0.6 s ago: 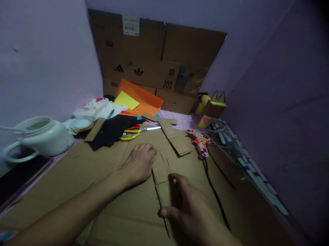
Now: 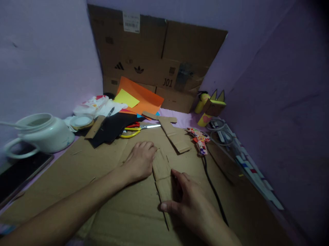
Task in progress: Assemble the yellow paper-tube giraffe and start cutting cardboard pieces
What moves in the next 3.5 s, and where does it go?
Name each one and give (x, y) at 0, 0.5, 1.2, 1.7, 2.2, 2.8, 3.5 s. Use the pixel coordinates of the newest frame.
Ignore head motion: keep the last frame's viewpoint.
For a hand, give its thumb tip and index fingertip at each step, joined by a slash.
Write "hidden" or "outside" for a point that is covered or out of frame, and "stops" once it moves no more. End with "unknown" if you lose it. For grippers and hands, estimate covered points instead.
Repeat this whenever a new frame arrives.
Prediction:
short cardboard piece: (161, 165) (161, 165) (161, 165) (162, 167) (160, 164) (159, 156) (159, 154)
longer rectangular cardboard piece: (167, 195) (166, 195) (166, 194) (166, 192) (165, 191) (161, 185) (162, 186)
left hand: (153, 157)/(157, 153) (153, 156)/(158, 153) (151, 158)/(157, 154) (152, 164)/(155, 156) (151, 162)/(156, 154) (151, 150)/(157, 145) (148, 152)/(153, 146)

